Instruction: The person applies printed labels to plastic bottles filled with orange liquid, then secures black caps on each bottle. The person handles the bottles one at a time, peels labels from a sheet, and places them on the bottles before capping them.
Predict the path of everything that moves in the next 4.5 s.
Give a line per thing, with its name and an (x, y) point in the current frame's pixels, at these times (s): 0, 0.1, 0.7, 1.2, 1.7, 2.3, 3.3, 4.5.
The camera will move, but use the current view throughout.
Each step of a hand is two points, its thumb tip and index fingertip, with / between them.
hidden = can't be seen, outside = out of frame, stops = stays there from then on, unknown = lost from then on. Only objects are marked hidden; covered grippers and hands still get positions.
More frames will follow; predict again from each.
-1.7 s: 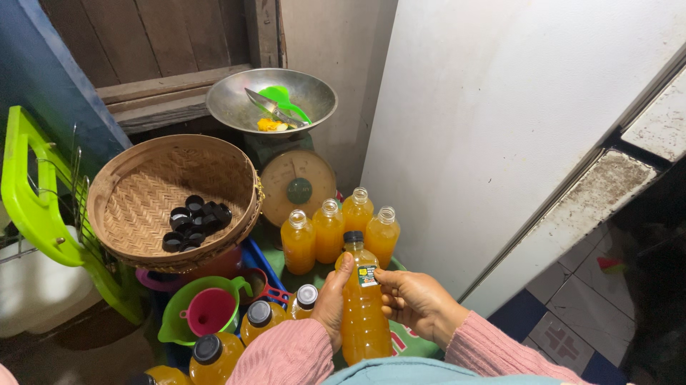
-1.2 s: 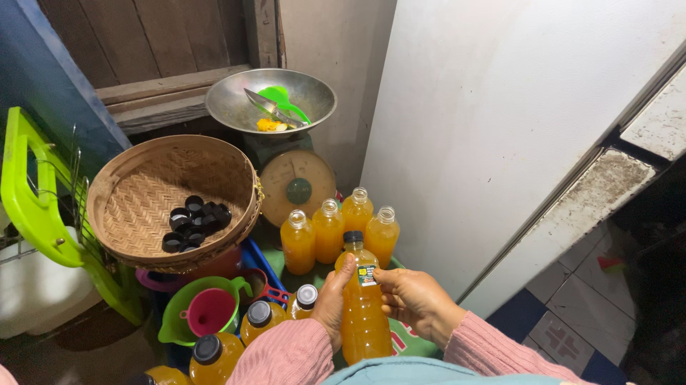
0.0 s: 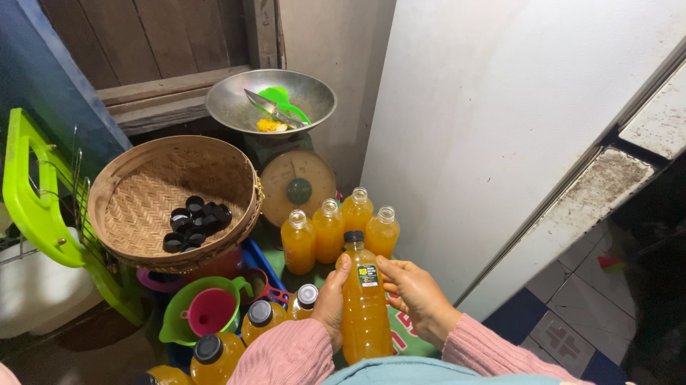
capped plastic bottle of orange liquid: (364, 307) (364, 307) (363, 308) (363, 307) (364, 305) (363, 305) (376, 283) (340, 343)
small black and yellow label: (368, 276) (367, 276) (365, 275) (366, 274) (366, 273) (369, 277) (386, 295) hidden
left hand: (342, 256)/(361, 267) (343, 256)/(363, 267) (341, 255)/(358, 267) (339, 255)/(361, 266) (340, 255)/(360, 266) (346, 255)/(365, 264) (360, 267)/(351, 249) (323, 300)/(318, 279)
right hand: (381, 260)/(380, 269) (376, 262)/(373, 269) (359, 266)/(370, 266) (361, 282)/(372, 268) (376, 273)/(375, 266) (380, 261)/(377, 267) (379, 256)/(392, 244) (340, 333)/(348, 308)

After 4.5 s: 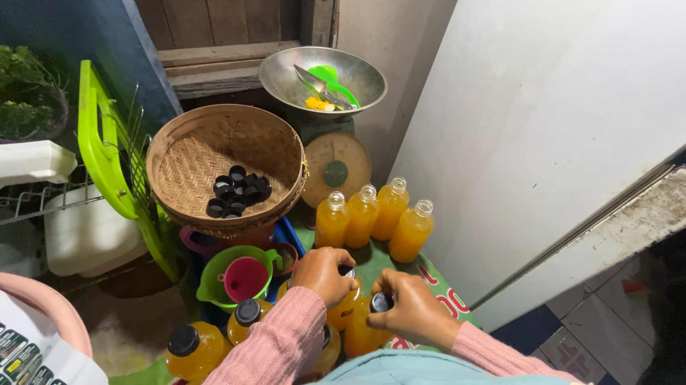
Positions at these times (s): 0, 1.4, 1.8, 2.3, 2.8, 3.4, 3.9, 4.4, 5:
capped plastic bottle of orange liquid: (364, 329) (354, 336) (364, 356) (351, 360) stops
white sheet of printed labels: (32, 351) (32, 351) (32, 351) (32, 351) (32, 351) outside outside outside outside
left hand: (355, 286)/(352, 265) (356, 282)/(353, 263) (365, 294)/(360, 278) outside outside outside outside outside outside
right hand: (370, 320)/(379, 298) (361, 349)/(351, 299) (368, 349)/(356, 309) (345, 333)/(332, 298) outside/(130, 368) outside outside outside outside

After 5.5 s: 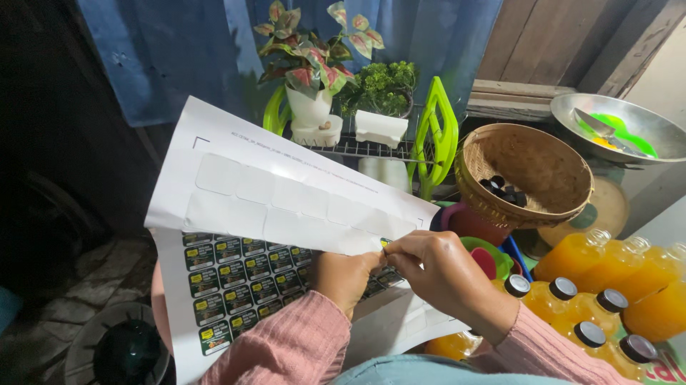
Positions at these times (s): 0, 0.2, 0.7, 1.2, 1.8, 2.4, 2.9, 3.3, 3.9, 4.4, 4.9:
white sheet of printed labels: (289, 255) (289, 255) (293, 254) (291, 255) (291, 249) (291, 253) (290, 254) (290, 260) (289, 282) (281, 279) (276, 280)
small black and yellow label: (387, 245) (391, 246) (394, 247) (392, 246) (387, 241) (388, 244) (386, 245) (384, 245) (394, 228) (386, 226) (405, 241)
left hand: (381, 257)/(380, 248) (383, 255)/(383, 251) (383, 264)/(379, 264) (380, 265)/(382, 262) (382, 252)/(379, 256) (382, 254)/(376, 260) (381, 255)/(375, 264) (371, 248)/(371, 251) (378, 228)/(384, 247) (366, 217)/(366, 219) (365, 218)/(359, 211)
right hand: (390, 259)/(386, 251) (392, 259)/(391, 256) (396, 260)/(401, 263) (392, 260)/(396, 261) (389, 261)/(390, 256) (387, 259)/(391, 258) (392, 257)/(394, 258) (398, 248)/(396, 256) (413, 230)/(409, 234) (403, 237)/(403, 229) (423, 249)/(420, 239)

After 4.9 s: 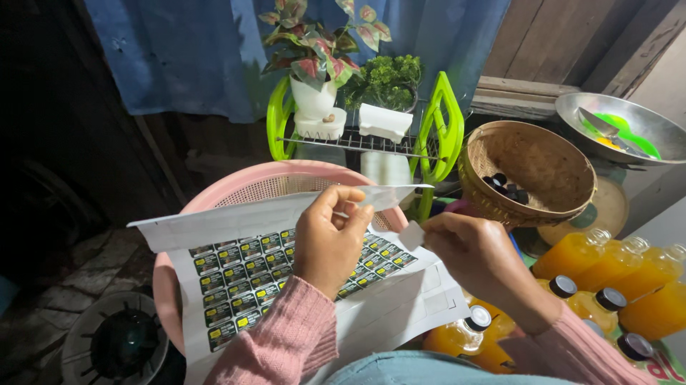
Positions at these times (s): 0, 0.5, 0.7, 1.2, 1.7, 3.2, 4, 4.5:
white sheet of printed labels: (281, 273) (289, 244) (294, 245) (297, 250) (299, 251) (276, 230) stops
small black and yellow label: (412, 235) (435, 256) (438, 250) (434, 239) hidden (403, 300) stops
left hand: (371, 211)/(365, 205) (385, 237)/(375, 212) (403, 308)/(399, 278) (399, 272)/(393, 261) (396, 268)/(392, 263) (577, 299)/(564, 273) outside outside
right hand: (428, 243)/(426, 233) (452, 261)/(446, 248) (456, 255)/(451, 242) (453, 251)/(446, 234) (424, 272)/(415, 256) (603, 333)/(600, 310) outside outside

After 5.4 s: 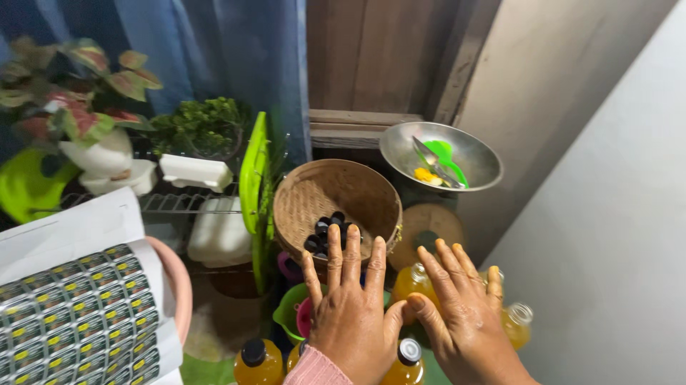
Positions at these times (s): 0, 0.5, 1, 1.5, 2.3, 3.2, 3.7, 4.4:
black bottle cap: hidden hidden hidden hidden hidden hidden (334, 235) (380, 297)
left hand: (409, 302)/(375, 238) (412, 294)/(382, 227) (377, 277)/(352, 209) (335, 267)/(325, 212) (331, 244)/(321, 204) (316, 277)/(316, 265) (318, 278)/(319, 267) (381, 284)/(390, 272)
right hand: (416, 300)/(425, 252) (421, 289)/(430, 243) (411, 280)/(419, 238) (348, 249)/(354, 210) (342, 239)/(346, 210) (327, 271)/(320, 247) (332, 230)/(333, 233) (389, 287)/(379, 283)

